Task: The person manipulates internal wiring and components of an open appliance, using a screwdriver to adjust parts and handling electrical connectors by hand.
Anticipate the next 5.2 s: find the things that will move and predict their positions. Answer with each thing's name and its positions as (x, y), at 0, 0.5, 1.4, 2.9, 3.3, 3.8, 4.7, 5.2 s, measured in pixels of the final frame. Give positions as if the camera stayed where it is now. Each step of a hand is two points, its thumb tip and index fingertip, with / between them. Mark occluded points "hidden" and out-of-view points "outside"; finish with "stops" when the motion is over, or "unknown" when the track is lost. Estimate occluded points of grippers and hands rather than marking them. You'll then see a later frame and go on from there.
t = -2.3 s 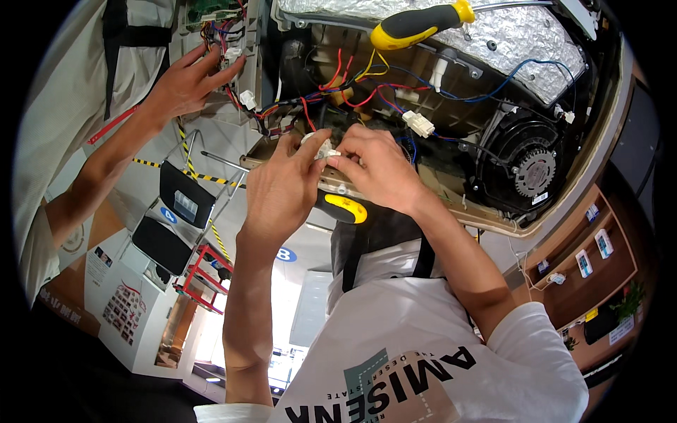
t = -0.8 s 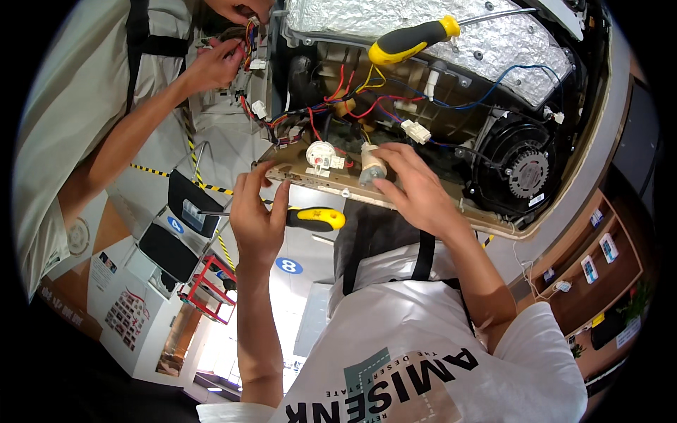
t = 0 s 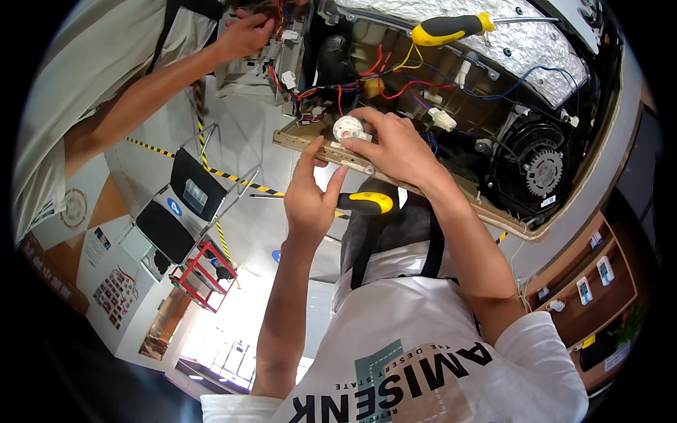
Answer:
round white pressure switch with connector: (348, 130) (352, 120) (345, 134) (346, 106) (350, 116) (354, 123) (356, 126) (355, 129)
yellow and black screwdriver: (343, 201) (343, 199) (340, 177) (334, 160) (359, 162) (364, 172) stops
left hand: (340, 170)/(319, 139) (345, 168)/(321, 142) (346, 140)/(338, 120) (352, 126)/(343, 91) (358, 129)/(354, 99) (362, 144)/(362, 114) stops
right hand: (348, 143)/(355, 122) (351, 129)/(356, 113) (360, 155)/(355, 120) (371, 112)/(374, 99) (379, 125)/(373, 114) (381, 136)/(373, 132) (382, 142)/(374, 138) (383, 142)/(376, 141)

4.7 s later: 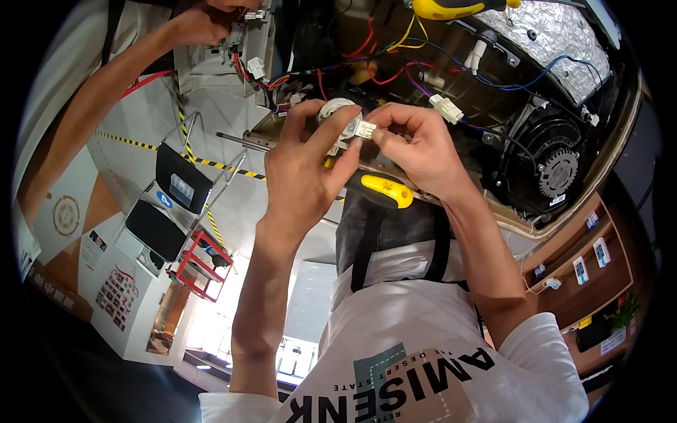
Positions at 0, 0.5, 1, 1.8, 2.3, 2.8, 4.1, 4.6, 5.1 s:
round white pressure switch with connector: (341, 119) (340, 123) (340, 121) (343, 121) (345, 123) (339, 122) (342, 130) (340, 138) (340, 140)
yellow and black screwdriver: (353, 180) (352, 180) (348, 179) (349, 177) (354, 177) (352, 178) (341, 178) stops
left hand: (354, 146)/(352, 111) (354, 144)/(347, 112) (354, 145)/(349, 111) (356, 142)/(348, 108) (356, 145)/(353, 114) (355, 144)/(359, 118) (353, 142)/(357, 128) stops
right hand: (374, 137)/(364, 132) (374, 136)/(366, 135) (368, 136)/(372, 135) (369, 134)/(370, 144) (368, 132)/(373, 146) (364, 131)/(373, 142) (371, 146)/(374, 145) (367, 154)/(372, 146) (368, 157)/(370, 146)

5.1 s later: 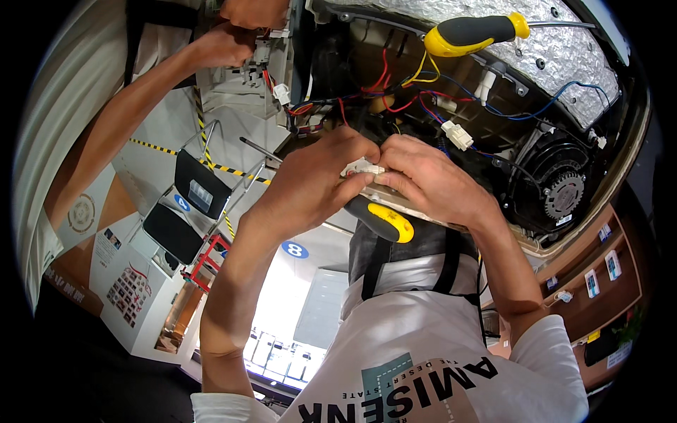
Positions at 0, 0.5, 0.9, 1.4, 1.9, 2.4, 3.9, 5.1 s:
round white pressure switch with connector: (357, 165) (357, 168) (357, 174) (356, 176) (365, 177) (357, 158) (339, 141) (336, 147)
yellow and black screwdriver: (353, 204) (354, 204) (356, 209) (354, 213) (354, 218) (362, 213) (341, 192) (352, 177)
left hand: (365, 180)/(369, 156) (363, 181)/(368, 158) (365, 187)/(370, 167) (364, 188)/(369, 168) (364, 195)/(372, 170) (359, 189)/(365, 168) (347, 155)/(338, 124) (354, 152)/(342, 128)
right hand: (382, 181)/(384, 170) (382, 182)/(384, 170) (388, 187)/(390, 178) (388, 190)/(390, 180) (385, 187)/(390, 179) (380, 184)/(389, 176) (367, 143)/(369, 133) (352, 147)/(366, 142)

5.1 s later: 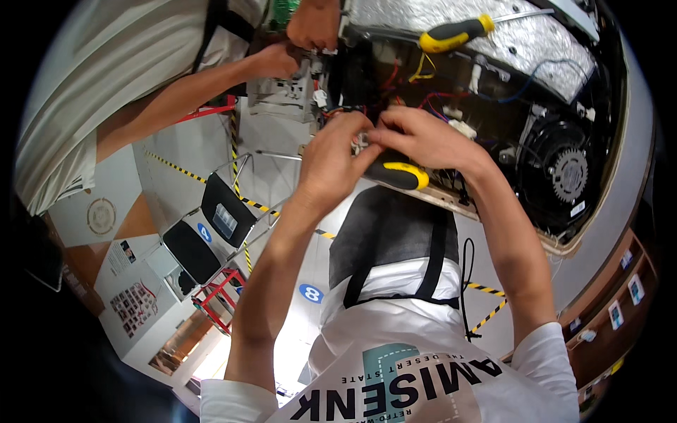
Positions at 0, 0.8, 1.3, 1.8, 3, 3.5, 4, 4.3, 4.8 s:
round white pressure switch with connector: (360, 141) (367, 147) (368, 149) (369, 148) (374, 143) (378, 142) (375, 136) (378, 140) (376, 118)
yellow and black screwdriver: (372, 169) (366, 178) (361, 177) (362, 179) (490, 247) (579, 74) (593, 86) (565, 181) (451, 78)
left hand: (375, 147)/(365, 126) (374, 158)/(373, 132) (372, 155)/(373, 136) (372, 160)/(375, 135) (382, 151)/(384, 129) (384, 151)/(385, 128) (382, 150)/(376, 115) (380, 149)/(386, 118) (378, 136)/(371, 94)
right hand: (372, 136)/(385, 140) (379, 153)/(384, 157) (378, 152)/(388, 159) (380, 154)/(392, 161) (504, 265)/(504, 243) (570, 84)/(580, 90) (583, 113)/(594, 92) (535, 321)/(569, 171) (416, 71)/(421, 70)

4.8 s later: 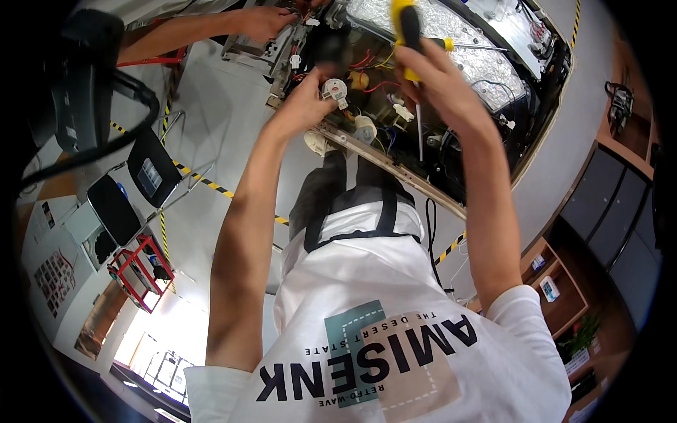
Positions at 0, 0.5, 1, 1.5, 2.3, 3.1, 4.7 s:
yellow and black screwdriver: (413, 74) (355, 85) (366, 84) (367, 85) (364, 89) (430, 53) (365, 93)
left hand: (333, 105)/(335, 71) (331, 102)/(317, 70) (338, 96)/(338, 98) (339, 101)/(338, 104) (336, 104)/(337, 110) (332, 114)/(330, 121) (331, 119)/(330, 124)
right hand: (392, 63)/(392, 63) (333, 94)/(339, 90) (341, 78)/(346, 79) (342, 86)/(344, 77) (339, 87)/(342, 84) (453, 33)/(423, 43) (339, 93)/(342, 88)

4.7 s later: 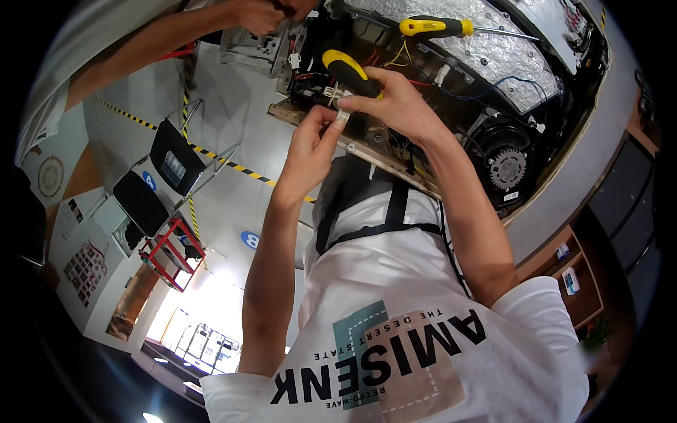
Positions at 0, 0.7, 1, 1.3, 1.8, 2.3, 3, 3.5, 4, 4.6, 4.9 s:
round white pressure switch with connector: (342, 97) (340, 91) (333, 92) (337, 84) (333, 89) (337, 86) (328, 88) (337, 83) (332, 87) (331, 83) (342, 75)
yellow and black screwdriver: (373, 94) (366, 87) (361, 88) (366, 83) (362, 84) (364, 88) (352, 89) (363, 84) (357, 90) (355, 83) (366, 73)
left hand: (338, 123)/(338, 127) (336, 114)/(336, 120) (332, 115)/(332, 121) (332, 108)/(334, 112) (336, 116)/(325, 105) (336, 117)/(323, 108) (335, 107)/(318, 106) (332, 112)/(324, 107) (325, 106)/(327, 106) (327, 101)/(331, 103) (332, 93)/(336, 97)
right hand: (342, 99)/(349, 89) (335, 94)/(340, 77) (330, 99)/(340, 85) (331, 91)/(342, 77) (332, 91)/(350, 80) (329, 91)/(352, 79) (321, 94)/(360, 75) (329, 88)/(357, 76) (329, 97)/(358, 82) (327, 94)/(356, 78) (329, 81)/(359, 71)

